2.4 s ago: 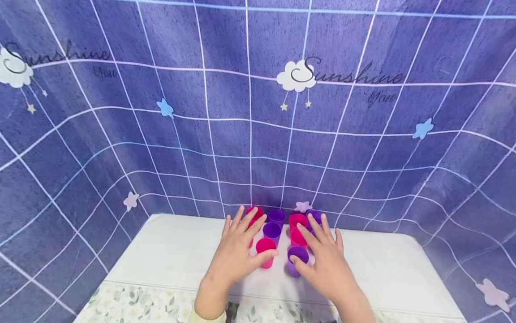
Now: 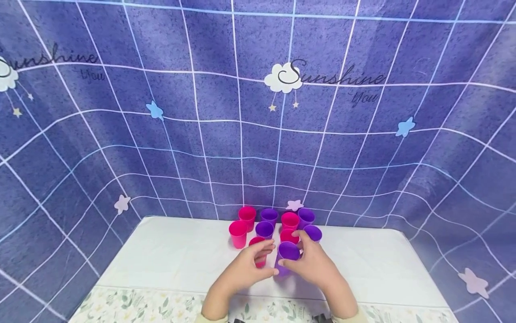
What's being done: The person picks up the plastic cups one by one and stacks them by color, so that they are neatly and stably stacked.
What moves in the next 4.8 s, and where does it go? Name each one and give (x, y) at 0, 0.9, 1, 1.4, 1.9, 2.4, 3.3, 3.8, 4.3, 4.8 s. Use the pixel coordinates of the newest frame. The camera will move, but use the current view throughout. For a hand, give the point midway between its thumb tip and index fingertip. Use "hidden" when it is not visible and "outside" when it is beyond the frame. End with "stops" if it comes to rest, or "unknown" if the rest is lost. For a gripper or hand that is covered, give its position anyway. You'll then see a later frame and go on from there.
purple plastic cup: (288, 257) (276, 259) (276, 259) (270, 258) (266, 258) (268, 255) (259, 235) (254, 223) (253, 224) (247, 228)
purple plastic cup: (313, 234) (313, 234) (313, 234) (313, 234) (313, 234) (310, 235) (313, 232) (315, 224) (294, 222) (260, 205)
left hand: (270, 255) (272, 261) (271, 261) (266, 259) (262, 259) (265, 255) (254, 236) (249, 224) (248, 225) (245, 227)
right hand: (280, 249) (268, 250) (269, 249) (298, 230) (313, 226) (309, 231) (309, 229) (312, 219) (295, 218) (269, 203)

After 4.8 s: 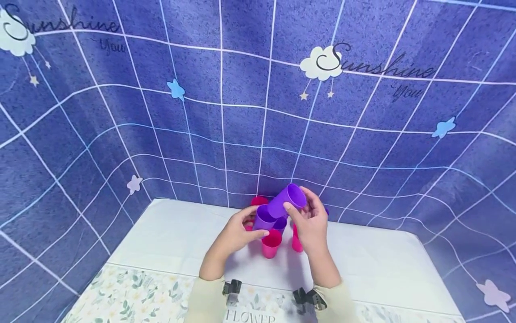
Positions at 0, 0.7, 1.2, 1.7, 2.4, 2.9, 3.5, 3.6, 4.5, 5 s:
purple plastic cup: (264, 221) (256, 228) (254, 230) (258, 227) (254, 233) (250, 228) (252, 229) stops
purple plastic cup: (288, 201) (265, 213) (260, 221) (263, 219) (258, 224) (253, 218) (254, 220) (255, 219) (258, 220) (259, 221)
purple plastic cup: (279, 224) (279, 224) (279, 224) (279, 224) (279, 224) (279, 224) (277, 219) (276, 219) (285, 204) (284, 205)
left hand: (261, 219) (252, 225) (254, 227) (253, 227) (248, 231) (245, 227) (246, 228) (246, 228) stops
right hand: (289, 197) (263, 209) (255, 220) (272, 211) (280, 222) (276, 228) (275, 227) (275, 226) (280, 211) (285, 208)

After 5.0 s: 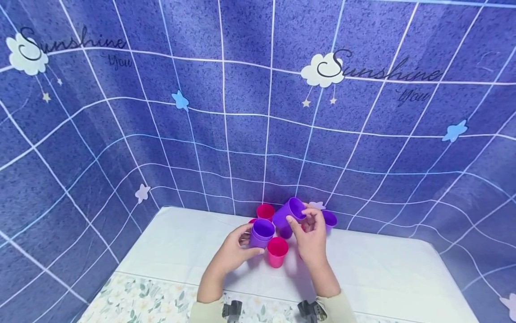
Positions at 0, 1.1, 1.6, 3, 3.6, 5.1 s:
purple plastic cup: (289, 213) (276, 225) (271, 230) stops
purple plastic cup: (285, 231) (285, 231) (285, 231) (285, 226) (287, 225) (295, 220)
right hand: (291, 215) (272, 221) (263, 229) (282, 228) (285, 232) (288, 216)

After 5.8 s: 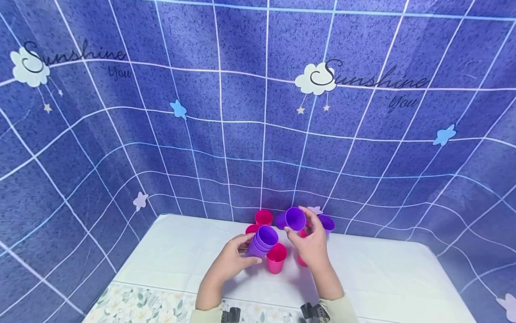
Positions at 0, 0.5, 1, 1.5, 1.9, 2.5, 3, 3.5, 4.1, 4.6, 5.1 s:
purple plastic cup: (266, 237) (266, 238) (262, 239) (261, 241) (260, 241) (260, 242) (259, 243) (259, 244) (256, 246) stops
purple plastic cup: (292, 220) (285, 222) (275, 229) (271, 232) (268, 234) (266, 236) (266, 236) (263, 236) (258, 237) stops
right hand: (287, 219) (284, 219) (272, 225) (264, 230) (261, 233) (259, 235) (260, 235) (273, 227) (322, 212) (326, 221) (321, 229)

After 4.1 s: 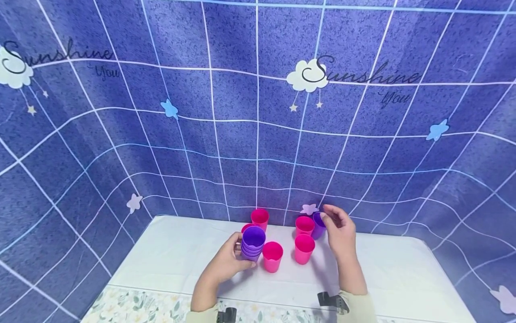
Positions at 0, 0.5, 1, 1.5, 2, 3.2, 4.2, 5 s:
purple plastic cup: (319, 224) (319, 224) (320, 224) (322, 223) (323, 222) (329, 222) (328, 218) (322, 217)
right hand: (318, 210) (321, 219) (317, 227) (316, 230) (317, 229) (322, 219) (320, 211) (315, 207)

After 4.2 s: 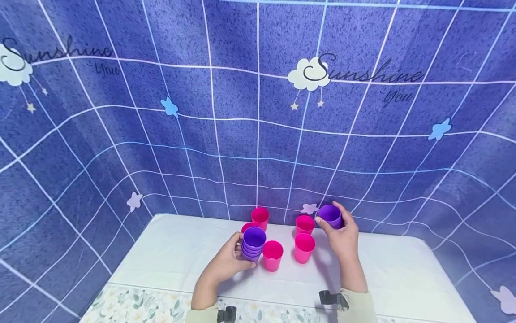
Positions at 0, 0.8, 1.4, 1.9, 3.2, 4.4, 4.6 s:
purple plastic cup: (254, 237) (254, 238) (255, 238) (254, 238) (255, 241) (253, 248) (253, 248)
purple plastic cup: (329, 218) (323, 216) (308, 218) (290, 220) (269, 231) (257, 241) (256, 242)
right hand: (320, 211) (316, 206) (299, 210) (285, 216) (262, 228) (246, 241) (245, 242)

